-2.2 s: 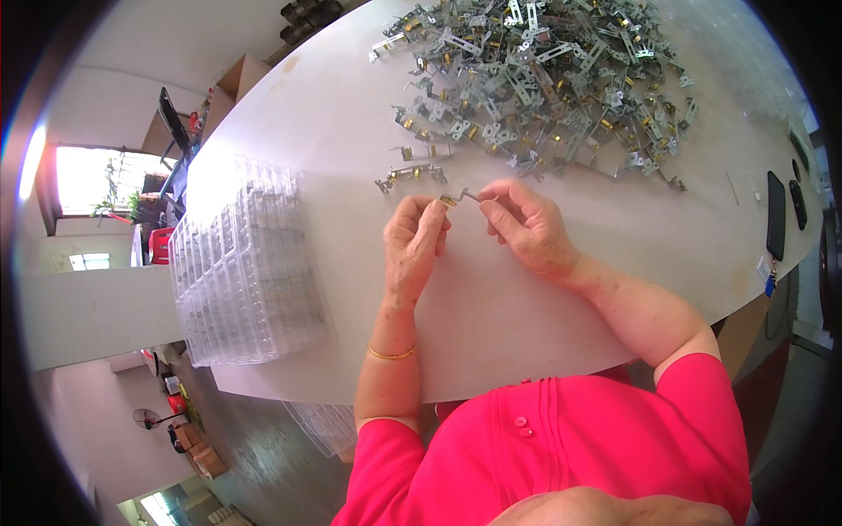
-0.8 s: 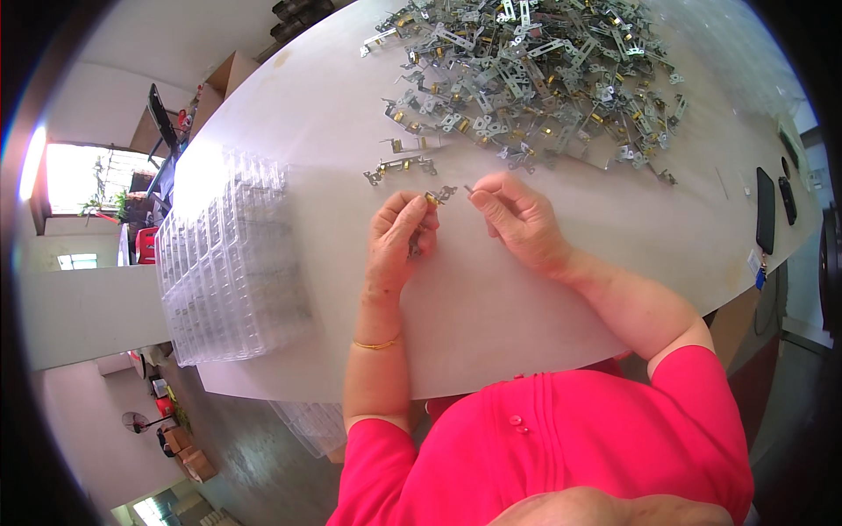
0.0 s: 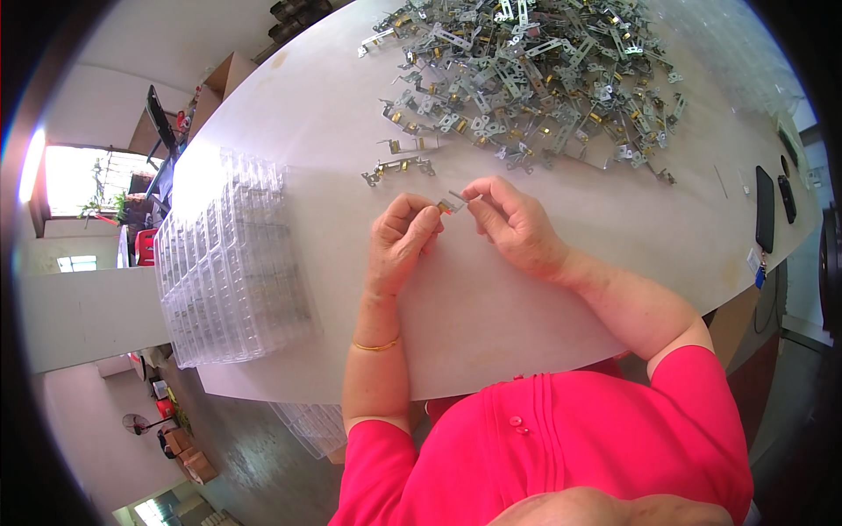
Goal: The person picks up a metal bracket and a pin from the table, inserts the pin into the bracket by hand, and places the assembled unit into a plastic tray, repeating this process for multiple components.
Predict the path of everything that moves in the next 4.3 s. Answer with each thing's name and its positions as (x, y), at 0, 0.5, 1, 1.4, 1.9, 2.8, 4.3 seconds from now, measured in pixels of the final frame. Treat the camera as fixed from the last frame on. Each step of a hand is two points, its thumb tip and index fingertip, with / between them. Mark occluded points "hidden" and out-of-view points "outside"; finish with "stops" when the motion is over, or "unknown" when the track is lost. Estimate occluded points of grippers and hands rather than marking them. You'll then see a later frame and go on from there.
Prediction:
metal bracket with brass clips: (442, 209) (450, 221) (443, 219) (433, 212) (421, 204) (438, 206) (436, 207)
thin metal pin: (459, 197) (460, 202) (467, 207) (473, 188) (470, 184) (459, 202) (459, 198)
left hand: (433, 209)/(436, 214) (441, 219)/(442, 227) (435, 208)/(440, 222) (409, 198)/(448, 204) (398, 195)/(423, 188) (436, 204)/(439, 219) (428, 203)/(438, 223)
right hand: (473, 205)/(469, 201) (474, 206)/(460, 211) (477, 209)/(476, 209) (480, 200)/(477, 200) (480, 189)/(472, 189) (470, 209)/(467, 204) (468, 209)/(470, 206)

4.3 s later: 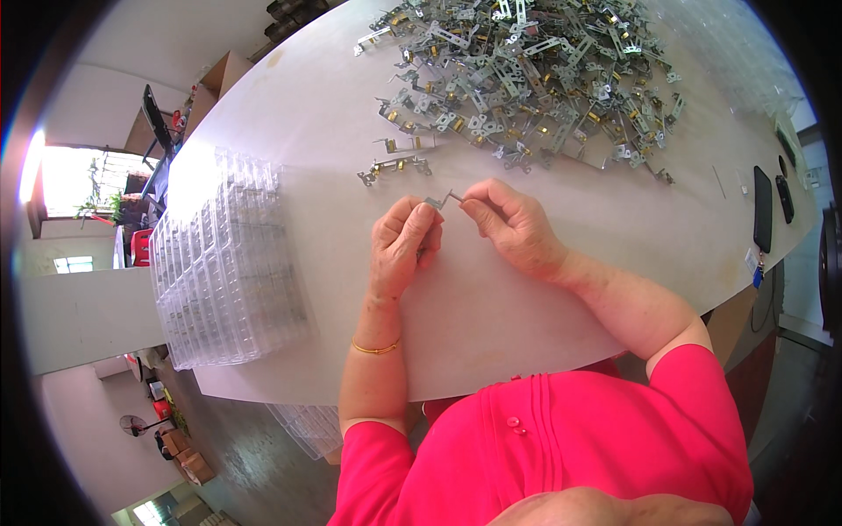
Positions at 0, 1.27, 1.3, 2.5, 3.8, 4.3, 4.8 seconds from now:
metal bracket with brass clips: (433, 206) (452, 224) (452, 221) (445, 198) (469, 208) (472, 205) (428, 199)
thin metal pin: (457, 197) (462, 196) (463, 194) (454, 219) (477, 177) (492, 172) (488, 180)
left hand: (425, 203)/(435, 223) (457, 223)/(452, 213) (457, 224)/(453, 212) (456, 228)/(438, 183) (453, 226)/(459, 199) (471, 211)/(459, 203) (441, 190)/(428, 183)
right hand: (465, 208)/(467, 206) (470, 203)/(467, 205) (471, 202)/(468, 205) (466, 225)/(468, 223) (485, 189)/(478, 186) (494, 182)/(488, 179) (494, 188)/(490, 185)

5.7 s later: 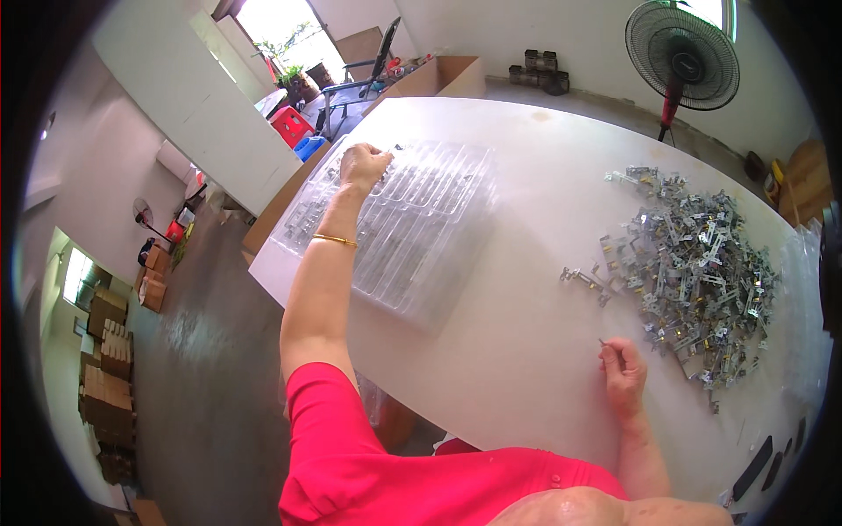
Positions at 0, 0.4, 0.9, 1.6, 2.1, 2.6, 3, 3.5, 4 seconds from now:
thin metal pin: (603, 343) (600, 342) (596, 345) (587, 342) (612, 329) (618, 335) (615, 329) (608, 330) (606, 331)
metal bracket with brass clips: (585, 280) (585, 280) (585, 280) (580, 279) (590, 313) (598, 340) (591, 326) stops
left hand: (389, 155)/(380, 158) (391, 161)/(382, 163) (394, 155)/(384, 157) (570, 280)/(572, 263) (573, 317)/(570, 312) (601, 330)/(597, 337) (593, 326)/(591, 326) (591, 326)/(588, 325) (588, 333)/(586, 329)
right hand: (604, 350)/(604, 348) (603, 348)/(604, 347) (599, 351)/(600, 350) (594, 352)/(595, 348) (612, 339)/(615, 335) (620, 343)/(617, 340) (616, 340)/(614, 336) stops

